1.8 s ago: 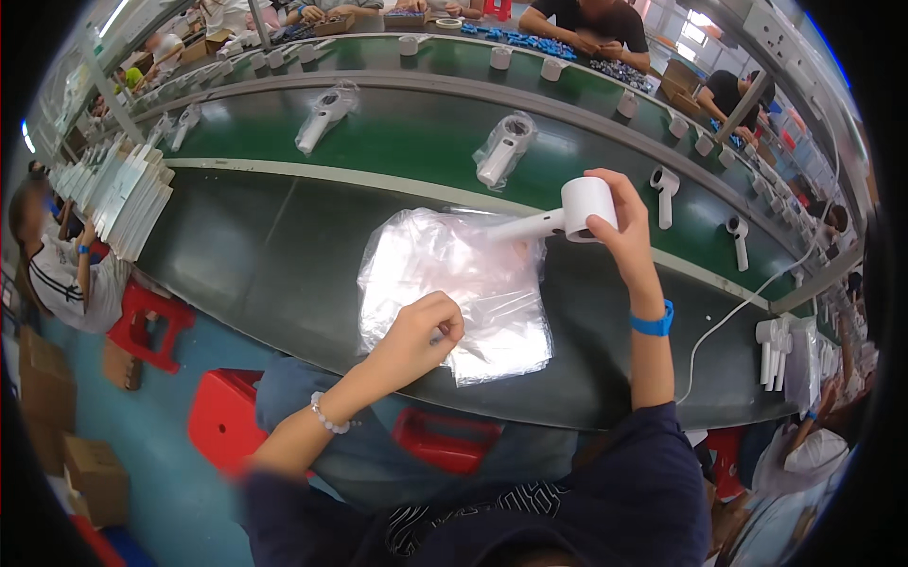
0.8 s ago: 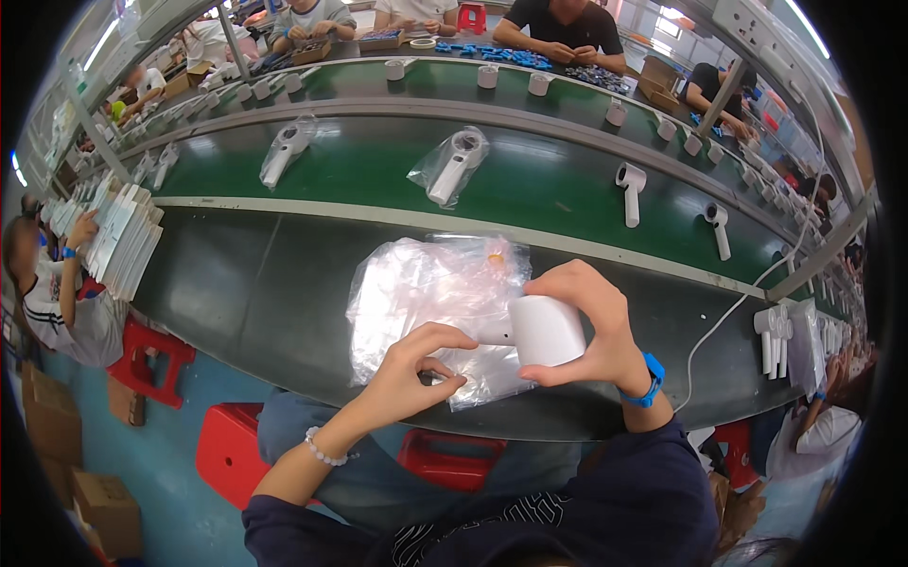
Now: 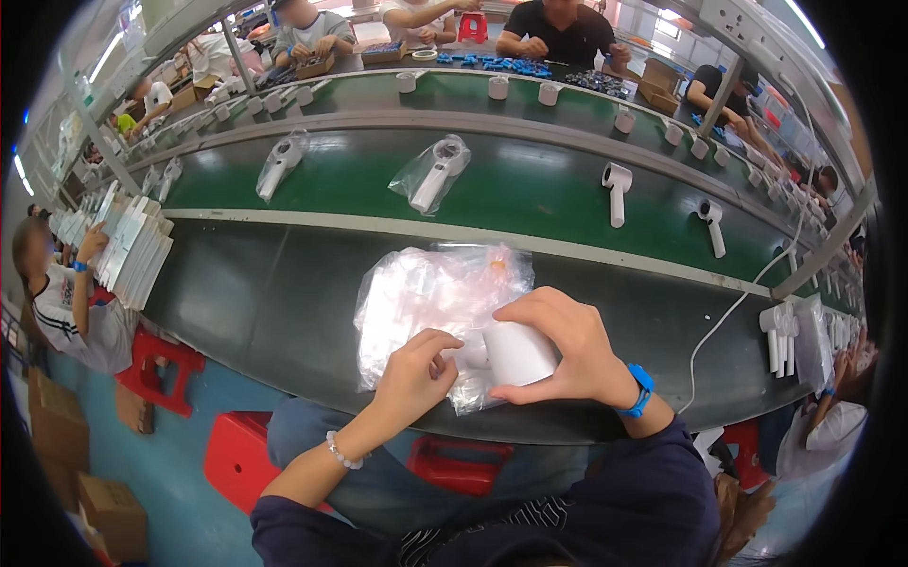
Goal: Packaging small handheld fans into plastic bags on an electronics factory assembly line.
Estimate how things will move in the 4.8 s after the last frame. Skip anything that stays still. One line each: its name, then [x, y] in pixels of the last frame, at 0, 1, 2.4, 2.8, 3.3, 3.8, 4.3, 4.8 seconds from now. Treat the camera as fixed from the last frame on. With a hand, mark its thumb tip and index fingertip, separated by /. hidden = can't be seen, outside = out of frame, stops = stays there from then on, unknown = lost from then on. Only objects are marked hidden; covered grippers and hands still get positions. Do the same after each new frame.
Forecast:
white handheld fan: [505, 354] [495, 364] [476, 378] [531, 254] [504, 185] [485, 189] stops
white handheld fan: [616, 190] [616, 190] [616, 190] [616, 190] [616, 190] [522, 182] [525, 183] [559, 226]
clear plastic bag: [480, 357] [485, 356] [474, 370] [521, 261] [496, 191] [478, 193] stops
left hand: [454, 363]/[459, 346] [474, 408]/[476, 331] [442, 419]/[463, 335] [478, 407]/[494, 360] [493, 441]/[506, 412] [486, 422]/[494, 405] [484, 416]/[493, 397] [476, 404]/[495, 386]
right hand: [496, 388]/[502, 321] [483, 424]/[490, 343] [475, 406]/[455, 376] [540, 244]/[563, 194] [513, 152]/[523, 162] [521, 177]/[532, 155] [510, 173]/[526, 140] [506, 187]/[529, 177]

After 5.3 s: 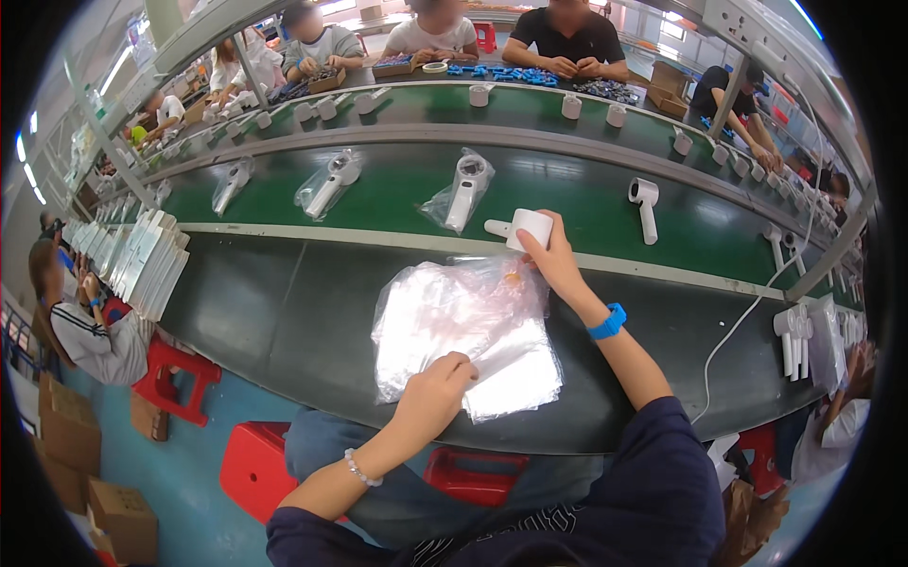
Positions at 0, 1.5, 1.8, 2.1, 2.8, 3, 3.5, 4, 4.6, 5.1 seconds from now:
white handheld fan: [521, 230] [570, 250] [587, 232] [599, 224] [591, 238] [586, 246] [587, 246] [584, 248] [581, 251] [574, 251]
clear plastic bag: [508, 369] [506, 373] [512, 369] [509, 376] [504, 374] [504, 371] [509, 371] [516, 374] [516, 369] [548, 382]
left hand: [460, 382]/[470, 375] [463, 369]/[466, 352] [463, 361]/[469, 332] [452, 362]/[464, 335] [454, 348]/[462, 348] [449, 345]/[458, 339] [470, 358]/[462, 341] [525, 425]/[512, 383] [528, 433]/[533, 398] [526, 428]/[541, 411]
right hand: [517, 232]/[532, 215] [601, 229]/[566, 226] [635, 213]/[591, 214] [650, 205]/[598, 218] [638, 217]/[592, 219] [633, 224]/[592, 224] [628, 226]/[587, 225] unknown

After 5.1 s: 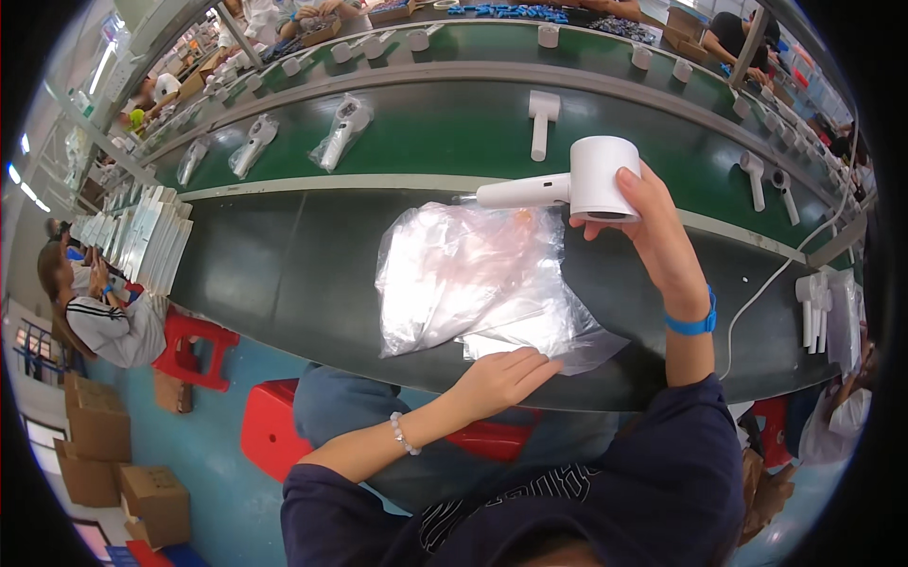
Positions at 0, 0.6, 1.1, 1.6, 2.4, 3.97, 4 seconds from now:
white handheld fan: [580, 183] [580, 185] [593, 175] [622, 168] [566, 293] [538, 318] [539, 319]
clear plastic bag: [560, 326] [564, 335] [532, 328] [520, 321] [512, 322] stops
left hand: [537, 376]/[552, 358] [563, 394]/[582, 381] [527, 363]/[527, 355] [487, 316]/[479, 308] [468, 314]/[471, 298] [515, 360]/[519, 282] [514, 362]/[518, 282]
right hand: [623, 161]/[584, 160] [619, 163]/[581, 164] [639, 150]/[594, 156] [682, 146]/[620, 151] [616, 304]/[559, 232] [552, 325]/[534, 286] [554, 325]/[536, 289]

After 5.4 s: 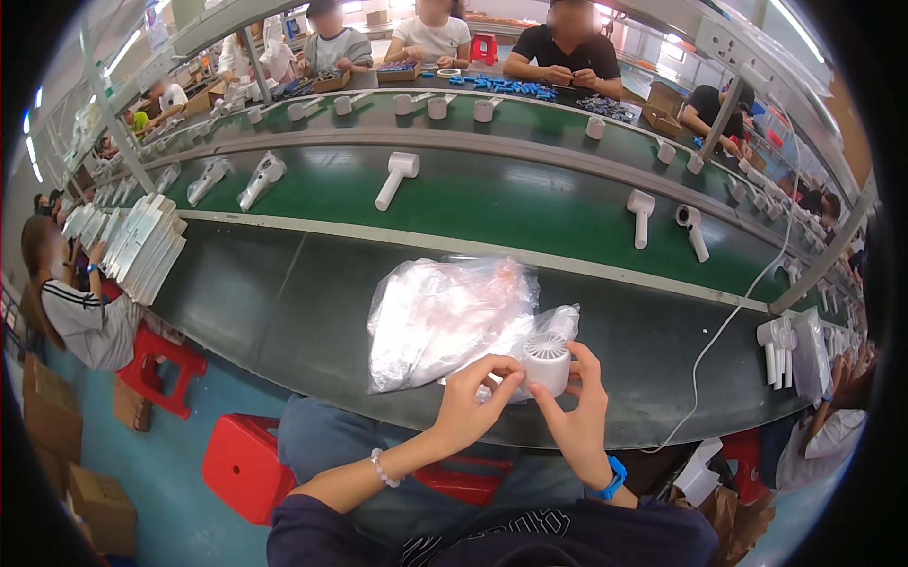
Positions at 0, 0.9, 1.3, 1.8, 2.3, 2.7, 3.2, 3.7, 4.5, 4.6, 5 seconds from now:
white handheld fan: [549, 356] [542, 356] [545, 341] [528, 200] [433, 184] stops
white handheld fan: [397, 176] [397, 176] [397, 176] [397, 176] [397, 176] [271, 166] [273, 161] [430, 201] [581, 258] [575, 259] [602, 261]
clear plastic bag: [542, 347] [535, 351] [541, 341] [524, 204] [432, 187] stops
left hand: [517, 378]/[517, 372] [537, 402]/[537, 395] [524, 367]/[529, 367] [524, 425]/[533, 395] [523, 422]/[531, 395] [529, 411]/[537, 379] [522, 402]/[522, 392] [501, 376]/[509, 367] [486, 375]/[486, 373] [482, 375]/[481, 374] [485, 361]/[487, 354]
right hand: [536, 387]/[568, 342] [547, 390]/[564, 338] [547, 375]/[562, 329] [537, 192]/[550, 163] [445, 138]/[457, 120] [346, 169]/[356, 146] [317, 182]/[326, 137] [425, 226]/[433, 147] [569, 255]/[597, 200] [565, 267]/[582, 203] [547, 313]/[566, 226]

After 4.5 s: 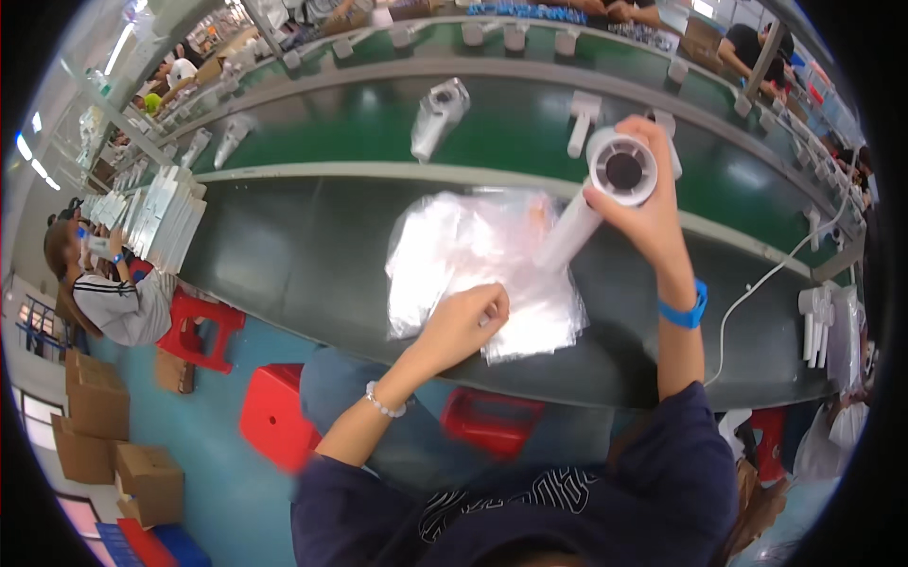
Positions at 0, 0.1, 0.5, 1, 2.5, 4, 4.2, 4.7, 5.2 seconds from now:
white handheld fan: [603, 191] [594, 194] [584, 226] [556, 258] [514, 267] [520, 118] [517, 117] [494, 118] [494, 118]
white handheld fan: [582, 120] [582, 120] [582, 120] [582, 120] [582, 120] [582, 120] [582, 120] [433, 97] [383, 153]
clear plastic bag: [528, 312] [528, 310] [530, 303] [526, 309] [505, 278] [510, 128] [507, 124] [480, 132] [480, 132]
left hand: [499, 314]/[499, 313] [496, 314]/[494, 314] [497, 300]/[500, 292] [504, 311]/[511, 284] [488, 309]/[471, 233] [523, 368]/[539, 333] [525, 359]/[538, 334] [512, 351]/[532, 329] [512, 346]/[527, 331]
right hand: [586, 189]/[617, 128] [580, 203]/[600, 131] [556, 256]/[576, 157] [537, 289]/[538, 206] [531, 309]/[503, 250] [545, 69]/[544, 71] [537, 74]/[540, 81] [452, 96]/[468, 73] [437, 114]/[431, 76]

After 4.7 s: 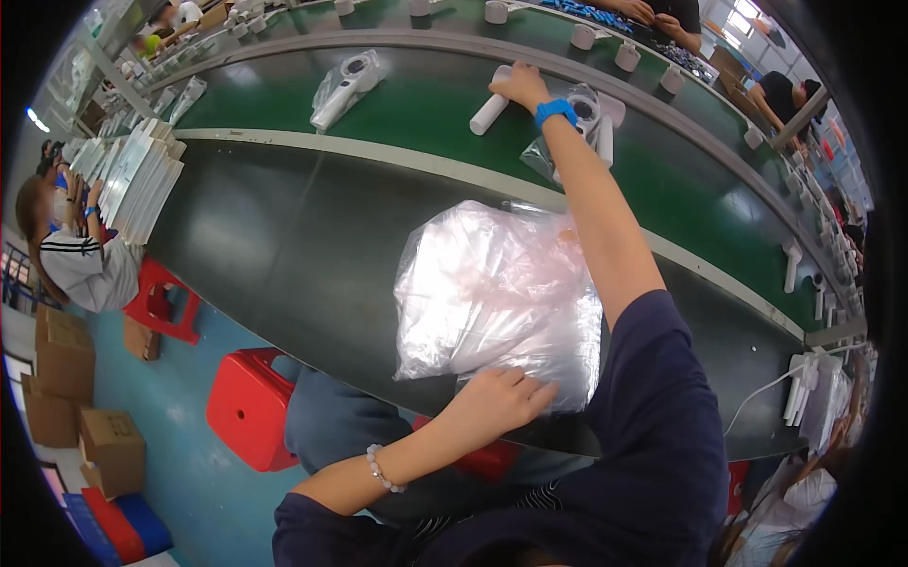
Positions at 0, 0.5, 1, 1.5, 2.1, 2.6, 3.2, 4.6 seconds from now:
white handheld fan: [495, 99] [483, 107] [647, 251] [669, 256] [685, 312] [682, 330] [629, 327] [566, 351]
clear plastic bag: [550, 354] [550, 354] [550, 354] [550, 354] [537, 367] stops
left hand: [523, 404]/[547, 384] [523, 399]/[542, 385] [513, 379]/[561, 360] [482, 376]/[534, 342] [491, 351]/[493, 342] [507, 368]/[517, 358] [520, 381]/[540, 333] [510, 363]/[515, 355]
right hand: [483, 90]/[504, 68] [478, 113]/[481, 67] [642, 246]/[661, 192] [666, 261]/[681, 215] [683, 322]/[710, 252] [688, 341]/[702, 268] [622, 336]/[643, 293] [565, 385]/[584, 329]

